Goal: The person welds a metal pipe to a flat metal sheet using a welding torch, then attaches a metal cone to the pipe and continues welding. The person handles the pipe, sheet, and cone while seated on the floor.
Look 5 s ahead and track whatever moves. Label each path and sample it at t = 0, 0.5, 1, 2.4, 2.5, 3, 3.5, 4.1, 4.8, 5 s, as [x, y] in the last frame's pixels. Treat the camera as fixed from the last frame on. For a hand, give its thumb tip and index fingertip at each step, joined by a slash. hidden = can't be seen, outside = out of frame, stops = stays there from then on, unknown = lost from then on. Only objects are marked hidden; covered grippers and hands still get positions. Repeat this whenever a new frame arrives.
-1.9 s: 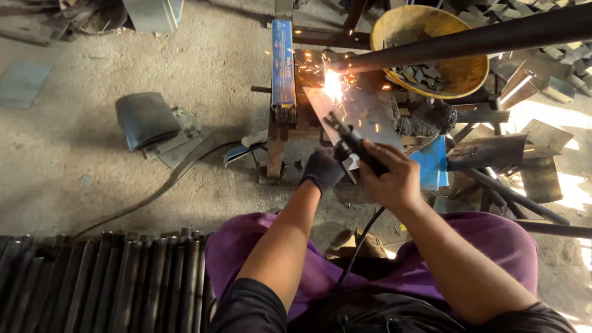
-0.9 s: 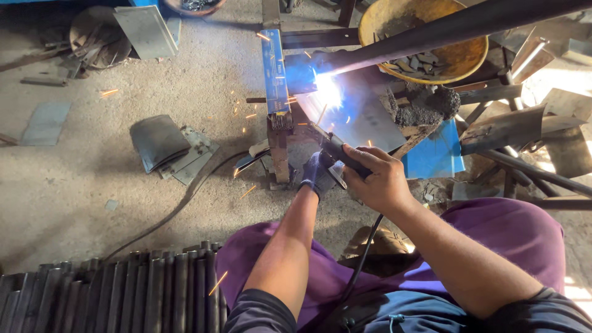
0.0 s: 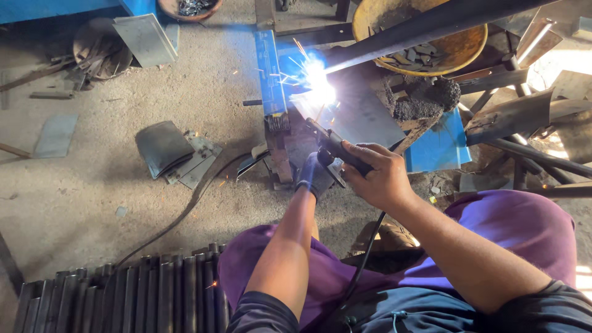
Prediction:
welding electrode holder: [338, 149] [338, 149] [339, 149] [511, 123] [525, 121] [506, 150] [445, 133] [428, 126] [424, 123] [423, 123]
round steel pipe: [426, 25] [426, 25] [426, 25] [434, 29] [419, 3] [252, 85] [255, 126] [256, 130] [262, 127] [262, 126]
curved steel sheet: [352, 111] [349, 111] [349, 111] [363, 128] [378, 122] [379, 51] [361, 42] [354, 46] [359, 47] [360, 47]
left hand: [341, 161]/[337, 162] [340, 161]/[336, 159] [340, 161]/[335, 160] [396, 57]/[400, 33] [396, 40]/[393, 6] [272, 76]/[252, 72] [269, 117]/[253, 111] [269, 120]/[256, 114] [279, 115]/[263, 110] [279, 115]/[263, 110]
right hand: [346, 169]/[346, 143] [347, 169]/[345, 143] [347, 168]/[347, 142] [504, 129]/[529, 106] [503, 135]/[543, 112] [470, 184]/[519, 138] [422, 165]/[461, 123] [408, 159]/[443, 115] stops

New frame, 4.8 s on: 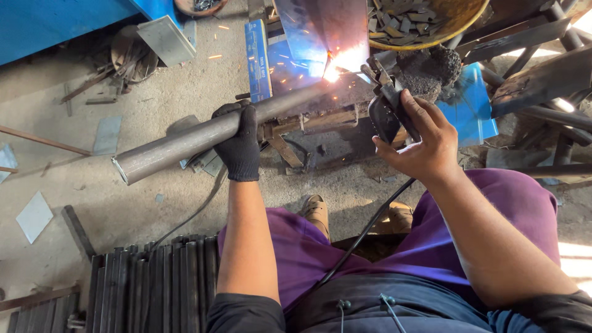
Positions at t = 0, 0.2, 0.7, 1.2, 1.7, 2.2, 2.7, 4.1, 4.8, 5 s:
welding electrode holder: [392, 102] [393, 102] [392, 105] [390, 107] [390, 109] [388, 110] [386, 120] [383, 136] [381, 145] [378, 143]
round steel pipe: [224, 126] [224, 125] [221, 121] [221, 119] [218, 115] [219, 108] [219, 91] [218, 71] [220, 62] [220, 59]
curved steel sheet: [324, 26] [324, 26] [317, 22] [317, 25] [316, 27] [312, 30] [302, 31] [291, 30] [287, 31] [285, 30]
left hand: [252, 109]/[236, 107] [252, 109]/[236, 107] [250, 103]/[236, 101] [250, 100]/[237, 100] [251, 94]/[239, 98] [255, 85]/[247, 93] [261, 70]/[253, 78] [259, 52]/[254, 67] [265, 46]/[254, 61] [266, 44]/[255, 61]
right hand: [379, 141]/[406, 90] [378, 142]/[406, 91] [377, 140]/[406, 90] [376, 143]/[404, 94] [375, 144]/[403, 97] [374, 147]/[401, 102] [371, 152]/[401, 109] [375, 161]/[394, 119] [373, 165]/[390, 125] [371, 170]/[387, 128]

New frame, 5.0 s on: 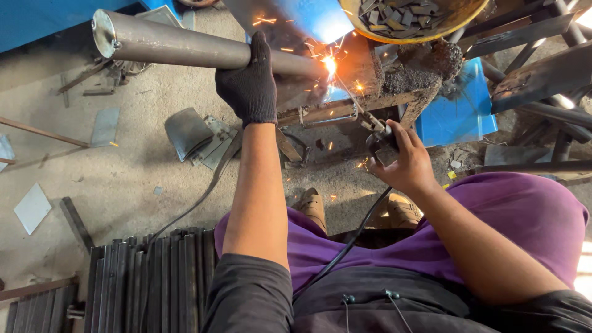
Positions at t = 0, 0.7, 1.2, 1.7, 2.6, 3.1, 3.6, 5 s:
welding electrode holder: [381, 135] [374, 141] [381, 137] [382, 133] [367, 133] [361, 140] [358, 140] [450, 102]
round steel pipe: [215, 51] [220, 41] [222, 39] [203, 52] [190, 87] [189, 86] [188, 86] [278, 129]
curved steel sheet: [282, 19] [280, 19] [278, 17] [273, 20] [259, 24] [259, 22] [258, 21] [386, 30]
left hand: [262, 33]/[252, 51] [270, 26]/[257, 42] [274, 33]/[259, 38] [251, 44]/[239, 44] [215, 67]/[205, 70] [215, 66]/[204, 69] [214, 67]/[207, 70] [316, 119]/[313, 107]
right hand: [374, 163]/[390, 120] [367, 164]/[383, 126] [365, 159]/[389, 125] [366, 158]/[390, 121] [359, 153]/[372, 116] [360, 157]/[366, 123] [357, 158]/[365, 125] [419, 134]/[464, 94]

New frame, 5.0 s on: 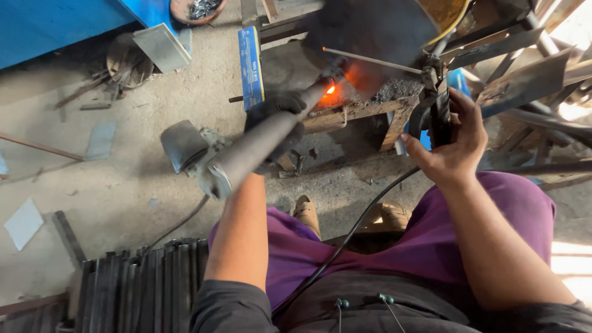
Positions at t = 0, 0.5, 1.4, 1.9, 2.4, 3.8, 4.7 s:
welding electrode holder: [435, 104] [415, 115] [393, 111] [396, 111] [398, 110] stops
round steel pipe: [273, 130] [330, 197] stops
curved steel sheet: [375, 37] [400, 102] [400, 112] [401, 113] [404, 106] [409, 99] [410, 99]
left hand: [310, 120]/[306, 108] [337, 188]/[346, 180] [344, 201]/[346, 197] [342, 199]/[349, 195] [338, 195]/[346, 190] [338, 198]/[349, 190] [338, 201]/[346, 196]
right hand: [407, 134]/[447, 96] [396, 142]/[425, 94] [384, 140]/[406, 98] [390, 138]/[410, 97] stops

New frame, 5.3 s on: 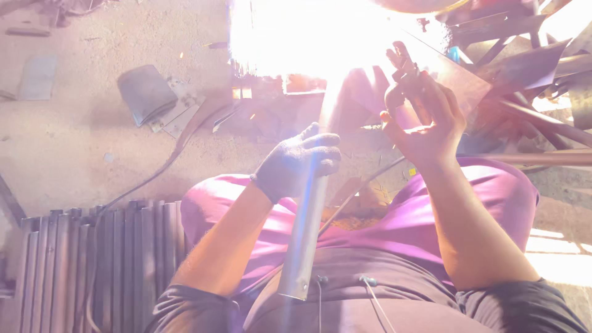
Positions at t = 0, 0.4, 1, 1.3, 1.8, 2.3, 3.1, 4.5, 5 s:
round steel pipe: [317, 172] [313, 166] [311, 167] [311, 167] [307, 166] [305, 164] [302, 163] [296, 160] [293, 157]
curved steel sheet: [421, 74] [427, 62] [426, 61] [427, 60] [425, 57] [427, 55] [424, 55] [422, 52] [420, 51]
left hand: [325, 174]/[335, 169] [325, 167]/[332, 161] [324, 167]/[328, 162] [325, 168]/[328, 161] [320, 166]/[327, 158] [325, 166]/[323, 157] [323, 162]/[321, 155] [319, 158]/[314, 149] [313, 153]/[313, 145]
right hand: [389, 113]/[425, 72] [386, 113]/[420, 70] [384, 112]/[418, 71] [383, 113]/[416, 72] [385, 109]/[420, 71] [385, 109]/[421, 67] [388, 109]/[419, 68] [385, 110]/[419, 74] [385, 109]/[415, 77]

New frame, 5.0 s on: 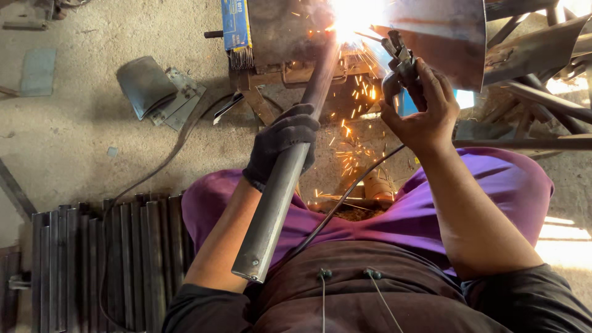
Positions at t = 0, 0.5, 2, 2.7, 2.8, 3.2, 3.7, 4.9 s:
welding electrode holder: [405, 71] [411, 68] [426, 66] [407, 68] [404, 72] [397, 78] [386, 81] [379, 80]
round steel pipe: [293, 151] [293, 150] [287, 137] [223, 105] [213, 97] [200, 95] [202, 92] [208, 92]
curved steel sheet: [423, 33] [423, 32] outside outside outside outside [325, 7] [328, 10]
left hand: [313, 145]/[313, 137] [318, 153]/[312, 139] [304, 126]/[297, 117] [241, 112]/[228, 97] [228, 104]/[217, 90] [204, 87]/[188, 78] stops
right hand: [389, 97]/[419, 62] [392, 99]/[428, 56] [394, 92]/[441, 52] [381, 100]/[422, 55] [378, 102]/[418, 57] [373, 109]/[412, 62] [367, 113]/[399, 68] [361, 106]/[392, 62]

